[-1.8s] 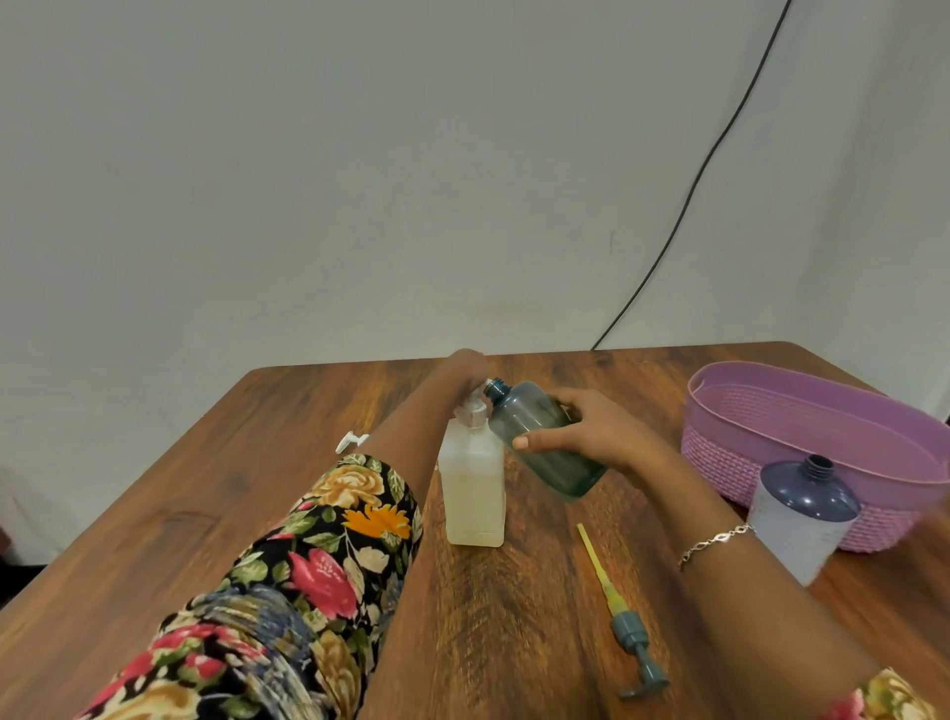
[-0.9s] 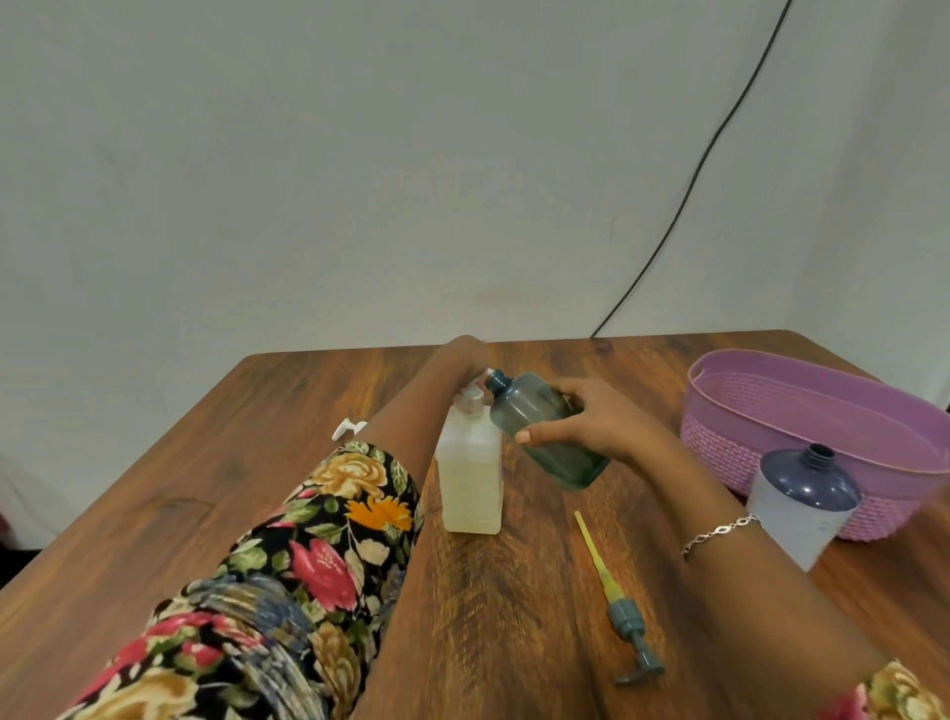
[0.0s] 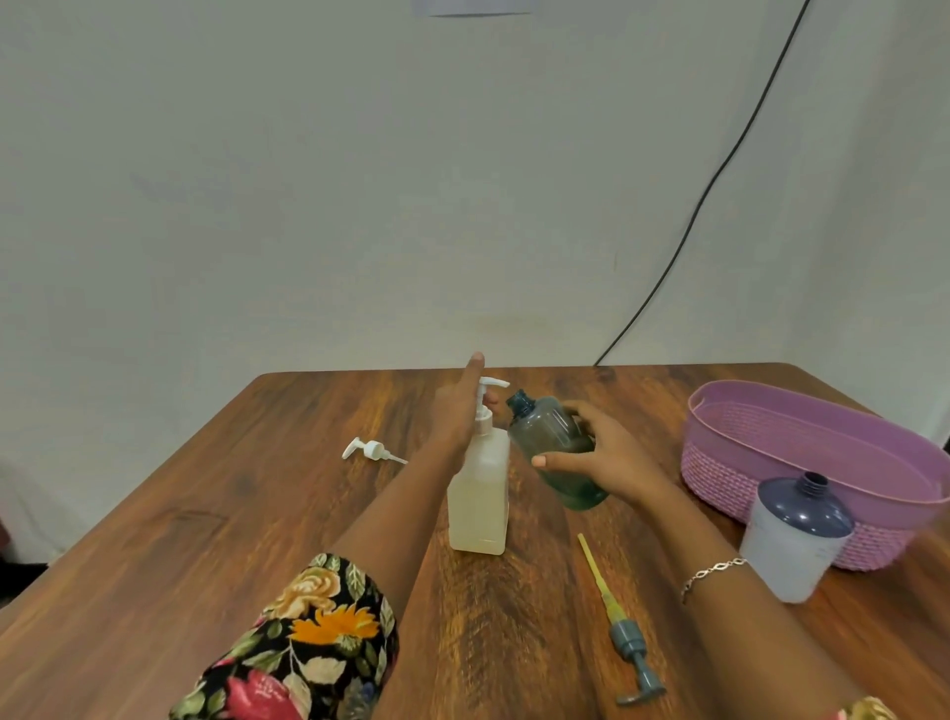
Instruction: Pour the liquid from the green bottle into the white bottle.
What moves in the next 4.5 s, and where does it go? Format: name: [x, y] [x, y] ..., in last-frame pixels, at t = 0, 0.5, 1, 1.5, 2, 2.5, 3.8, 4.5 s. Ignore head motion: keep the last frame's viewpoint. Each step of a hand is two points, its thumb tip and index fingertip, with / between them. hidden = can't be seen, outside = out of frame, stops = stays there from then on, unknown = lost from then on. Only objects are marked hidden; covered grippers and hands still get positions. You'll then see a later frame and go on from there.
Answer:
green translucent bottle: [558, 451] [544, 432] stops
left hand: [476, 355]/[501, 394] [480, 371]/[497, 409] [471, 368]/[493, 411] [473, 368]/[489, 415] [471, 369]/[490, 420] [470, 370]/[487, 413] [471, 369]/[486, 419] [464, 377]/[483, 416]
right hand: [530, 454]/[549, 399] [515, 439]/[533, 380] stops

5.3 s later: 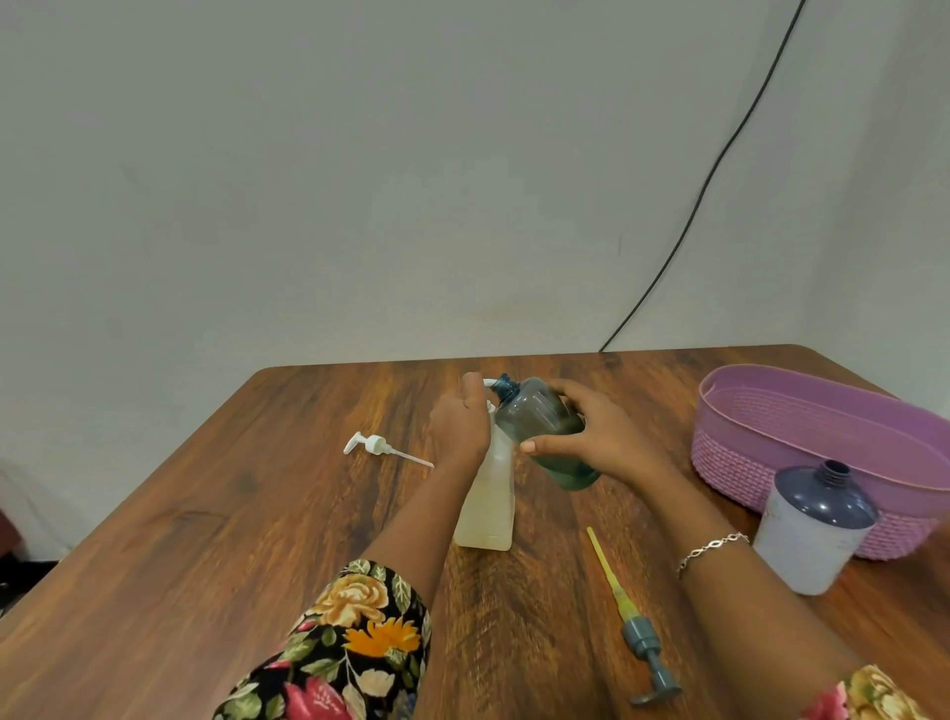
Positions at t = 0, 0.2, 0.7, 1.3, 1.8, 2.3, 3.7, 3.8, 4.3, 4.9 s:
left hand: [464, 372]/[485, 408] [470, 362]/[490, 404] [472, 365]/[491, 399] [470, 362]/[496, 393] [472, 365]/[498, 394] [475, 374]/[494, 400] [480, 365]/[499, 393] [480, 369]/[497, 396] [477, 358]/[496, 397] [578, 436]/[525, 398]
right hand: [519, 441]/[536, 378] [520, 436]/[537, 374] [520, 437]/[537, 374] [520, 437]/[535, 373] [520, 438]/[536, 378] [519, 442]/[536, 379] [522, 438]/[536, 375] [520, 441]/[534, 378] [518, 448]/[535, 388] [538, 456]/[553, 400]

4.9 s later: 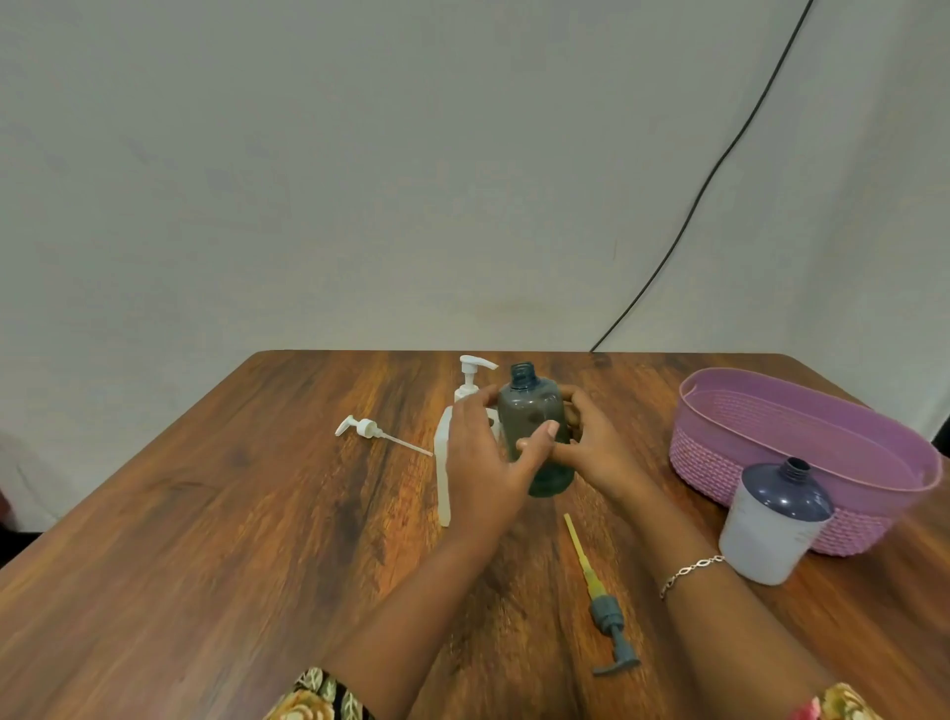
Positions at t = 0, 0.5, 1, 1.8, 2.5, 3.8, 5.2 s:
green translucent bottle: [533, 430] [494, 447] [394, 468] [384, 473] [386, 465] [413, 447] [413, 434]
left hand: [556, 421]/[509, 384] [524, 441]/[477, 398] [428, 464]/[370, 428] [413, 470]/[362, 434] [417, 462]/[365, 424] [443, 439]/[398, 399] [447, 425]/[409, 376]
right hand: [520, 441]/[537, 389] [495, 477]/[502, 404] [500, 445]/[509, 408] [492, 363]/[465, 346] [460, 379]/[454, 370] [433, 342]/[445, 379] [424, 359]/[437, 376]

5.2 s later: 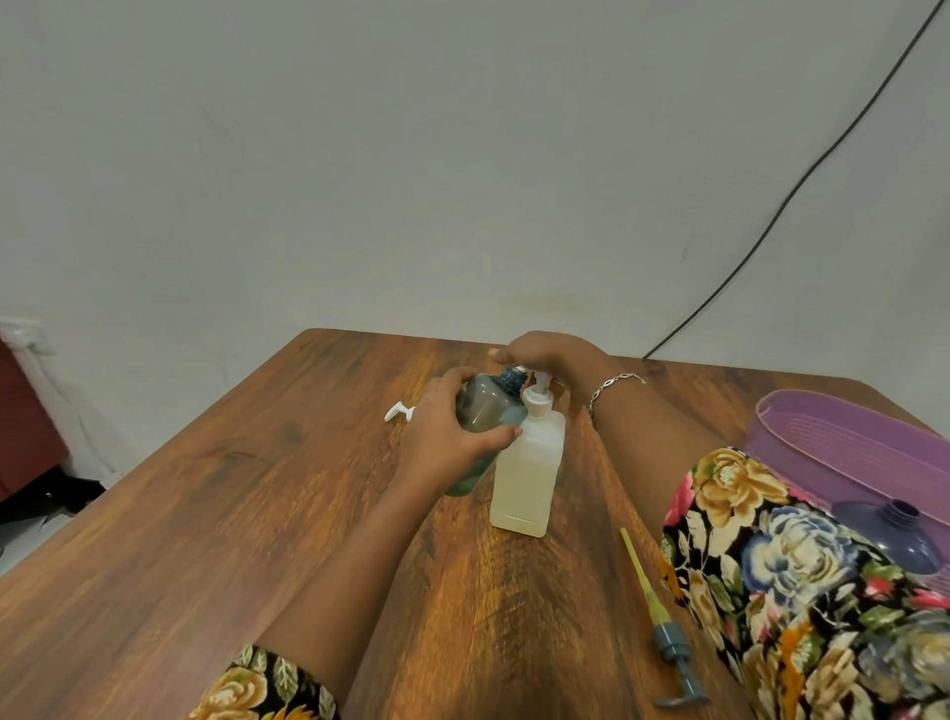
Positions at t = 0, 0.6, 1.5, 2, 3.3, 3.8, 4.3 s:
right hand: [493, 353]/[502, 371] [488, 364]/[498, 392] [500, 372]/[509, 391] [507, 367]/[513, 389] [524, 379]/[519, 389] [518, 374]/[509, 383] [510, 358]/[505, 363]

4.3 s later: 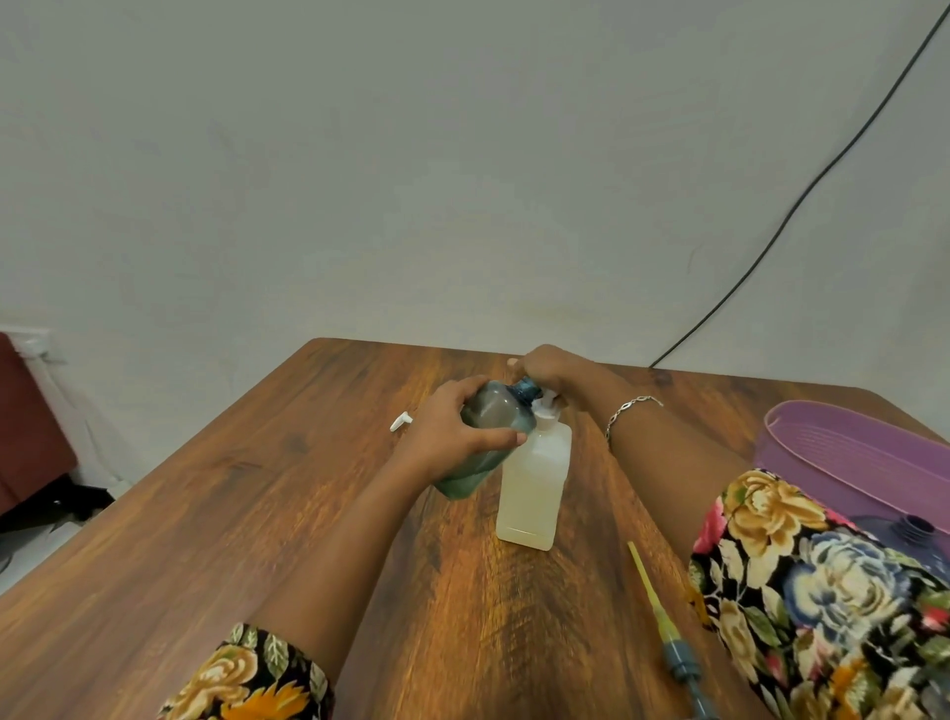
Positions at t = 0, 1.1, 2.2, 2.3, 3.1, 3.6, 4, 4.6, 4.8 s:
right hand: [515, 370]/[510, 375] [520, 384]/[526, 404] [525, 390]/[520, 405] [522, 394]/[522, 403] [486, 364]/[491, 406] [481, 370]/[489, 406] [501, 389]/[500, 404] [516, 400]/[521, 417] [489, 375]/[494, 401]

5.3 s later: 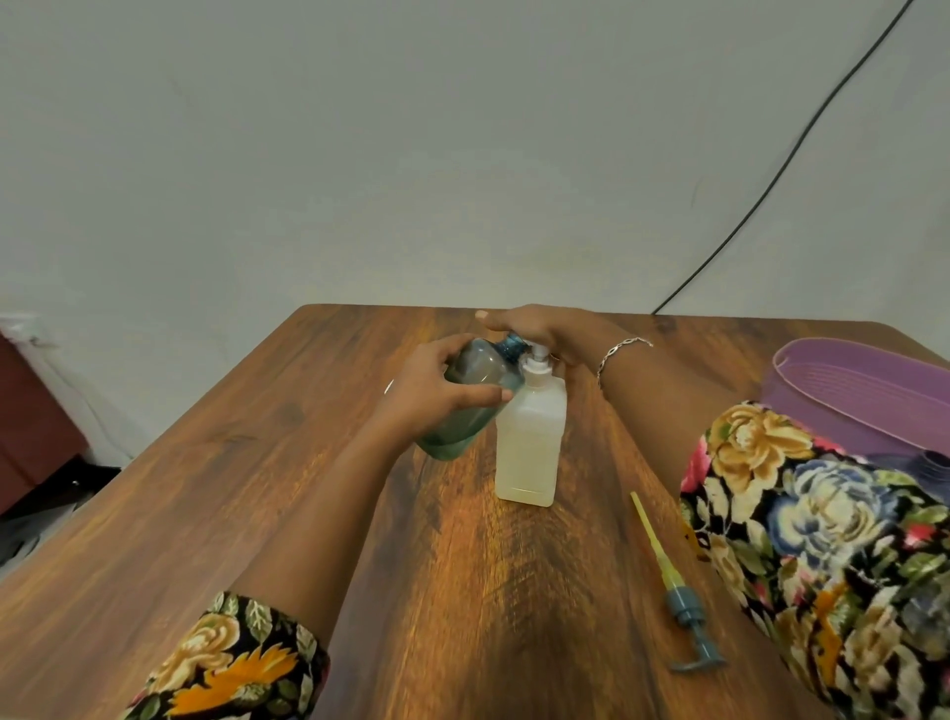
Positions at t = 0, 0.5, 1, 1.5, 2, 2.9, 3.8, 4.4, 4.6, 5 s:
right hand: [475, 313]/[493, 344] [472, 309]/[494, 341] [472, 308]/[491, 337] [469, 307]/[489, 350] [479, 291]/[507, 324] [505, 343]/[512, 360] [483, 335]/[493, 345] [466, 314]/[487, 348] [490, 325]/[508, 345] [475, 314]/[495, 346]

